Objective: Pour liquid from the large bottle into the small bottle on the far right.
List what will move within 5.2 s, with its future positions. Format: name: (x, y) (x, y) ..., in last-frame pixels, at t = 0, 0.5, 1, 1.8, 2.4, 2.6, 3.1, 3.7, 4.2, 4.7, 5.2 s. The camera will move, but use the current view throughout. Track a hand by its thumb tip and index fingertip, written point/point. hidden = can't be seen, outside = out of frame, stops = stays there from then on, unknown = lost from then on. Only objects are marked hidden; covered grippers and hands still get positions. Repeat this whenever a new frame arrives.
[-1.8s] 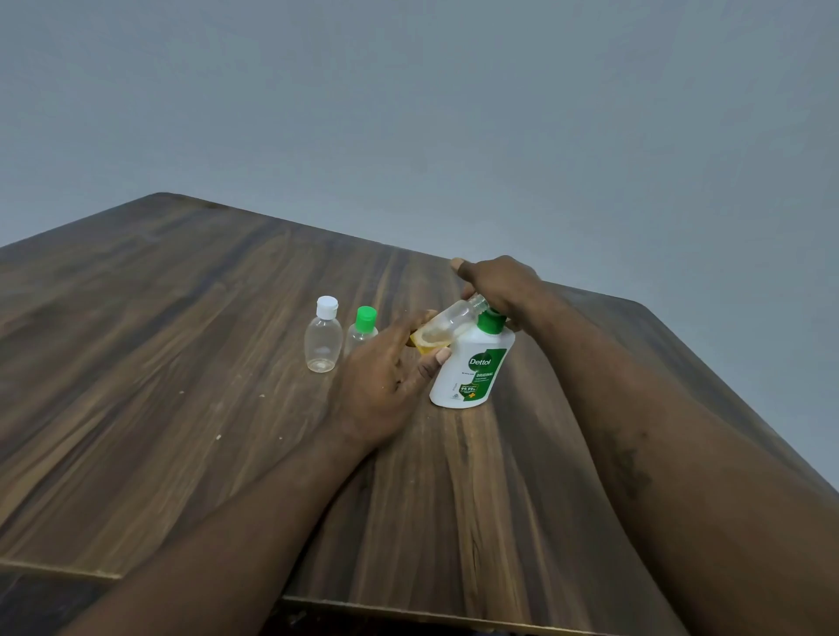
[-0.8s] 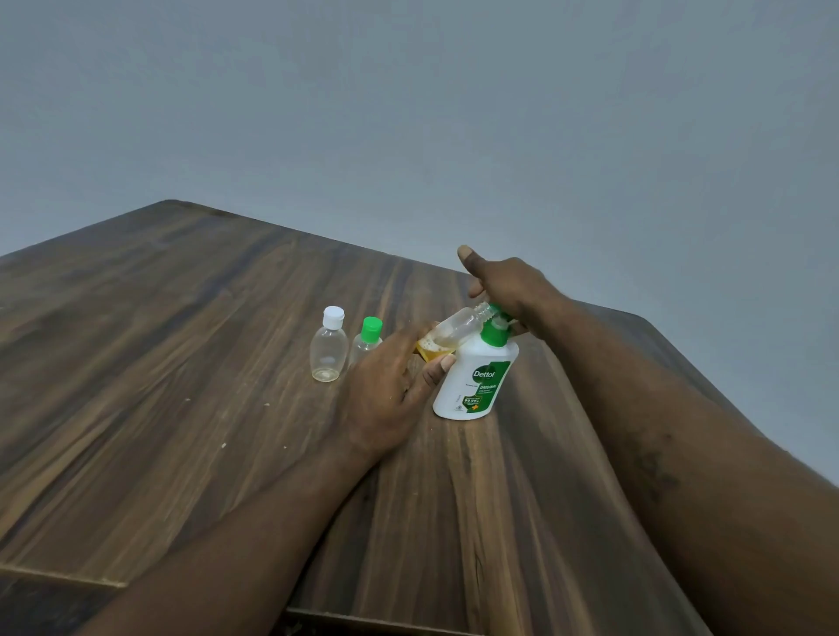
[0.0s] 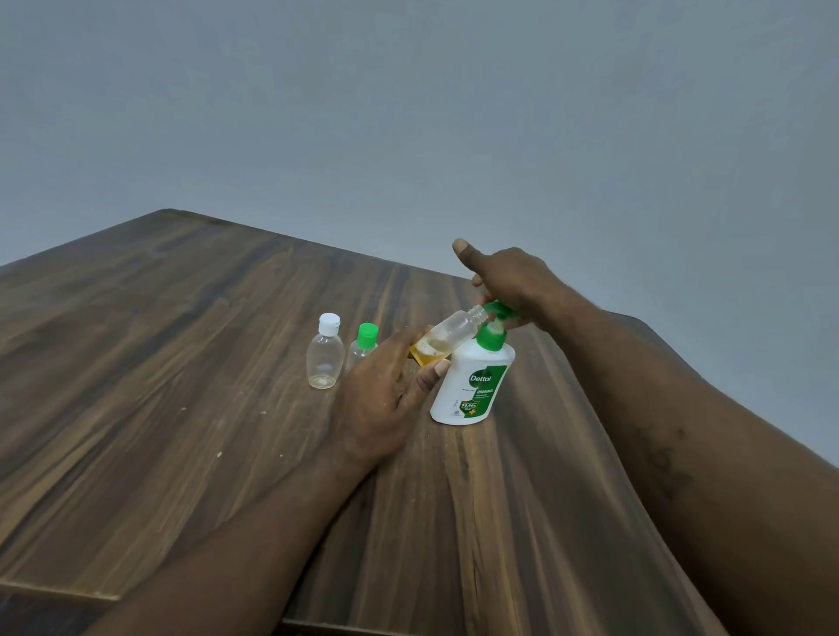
right hand: (461, 234)/(476, 286) (453, 264)/(464, 305) (455, 269)/(465, 306) (450, 274)/(459, 304) (448, 266)/(462, 299) (449, 271)/(461, 302) (448, 257)/(463, 298) (461, 235)/(473, 284) (456, 245)/(467, 295) (452, 259)/(455, 314) (447, 267)/(458, 318)

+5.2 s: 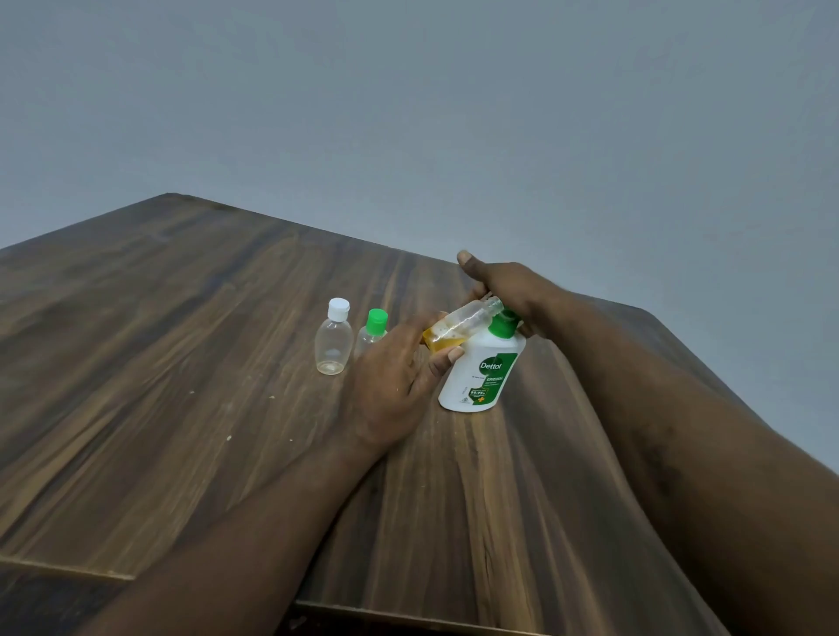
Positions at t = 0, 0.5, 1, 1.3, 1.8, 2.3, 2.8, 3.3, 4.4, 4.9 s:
right hand: (458, 253)/(468, 305) (477, 208)/(477, 269) (460, 243)/(466, 302) (467, 227)/(476, 281) (466, 233)/(471, 294) (456, 244)/(467, 299) (468, 228)/(475, 287) (465, 226)/(471, 289) (461, 250)/(468, 305) (461, 236)/(476, 289)

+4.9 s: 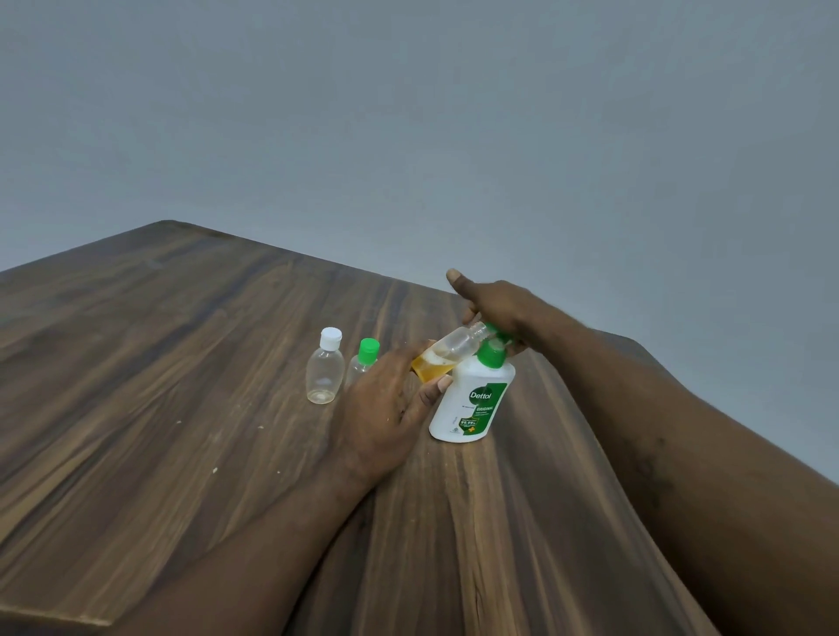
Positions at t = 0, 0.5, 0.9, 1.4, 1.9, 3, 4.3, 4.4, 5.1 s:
right hand: (451, 269)/(466, 319) (453, 257)/(463, 315) (443, 275)/(457, 328) (457, 255)/(460, 316) (461, 247)/(459, 310) (453, 272)/(458, 334) (451, 262)/(456, 324) (446, 273)/(452, 335) (456, 271)/(458, 333)

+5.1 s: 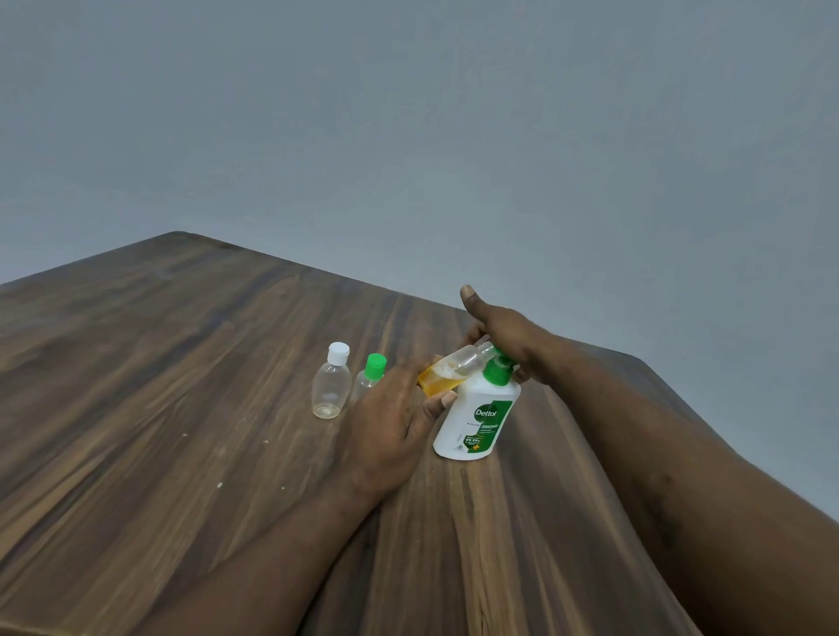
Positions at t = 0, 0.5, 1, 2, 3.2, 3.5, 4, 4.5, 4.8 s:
right hand: (464, 288)/(465, 350) (484, 259)/(472, 323) (459, 290)/(460, 353) (464, 280)/(462, 339) (463, 280)/(466, 340) (458, 293)/(463, 355) (466, 277)/(466, 338) (463, 286)/(462, 338) (470, 278)/(471, 320)

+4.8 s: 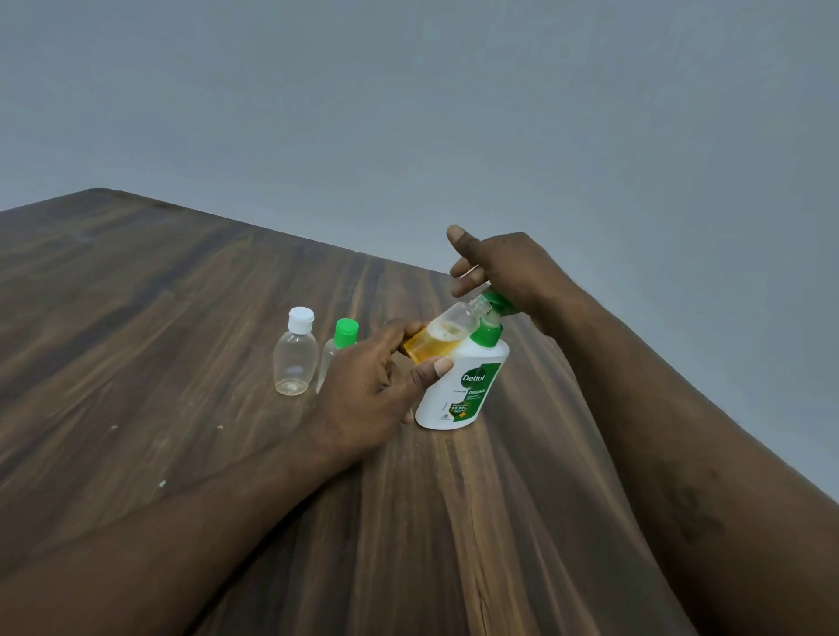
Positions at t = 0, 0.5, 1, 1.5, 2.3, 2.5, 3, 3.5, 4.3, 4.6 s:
left hand: (444, 358)/(433, 331) (438, 354)/(430, 334) (435, 350)/(429, 339) (429, 337)/(437, 341) (416, 322)/(439, 343) stops
right hand: (452, 226)/(454, 276) (450, 242)/(444, 304) (442, 264)/(447, 311) (442, 250)/(452, 306) (443, 253)/(452, 301) (443, 245)/(452, 300) (444, 250)/(451, 308) (452, 227)/(459, 291) (446, 244)/(456, 297) (443, 246)/(454, 296)

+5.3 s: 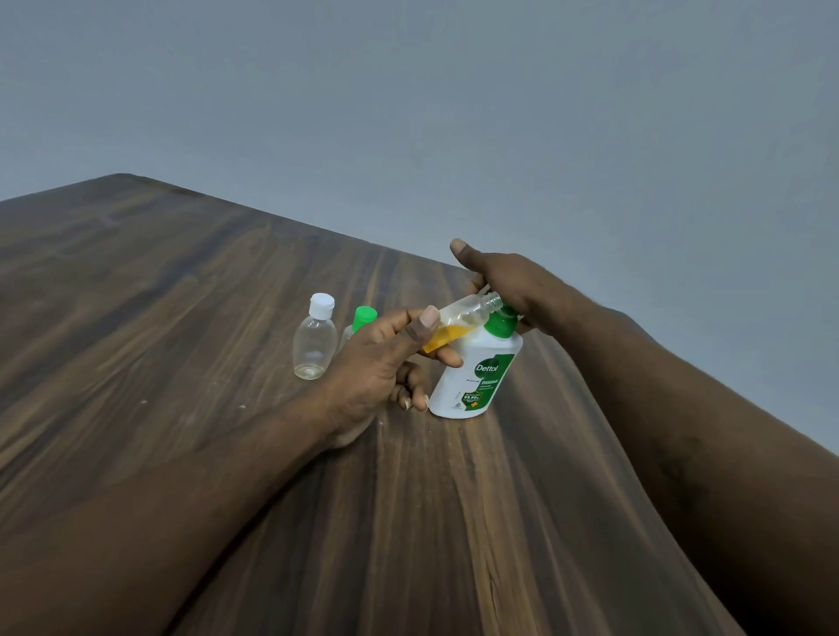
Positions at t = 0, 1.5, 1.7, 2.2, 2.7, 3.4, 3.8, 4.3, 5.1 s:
right hand: (454, 236)/(468, 290) (481, 196)/(467, 275) (482, 204)/(475, 278) (474, 216)/(472, 282) (456, 241)/(462, 298) (456, 240)/(463, 300) (472, 211)/(470, 271) (474, 216)/(464, 289) (480, 205)/(476, 266)

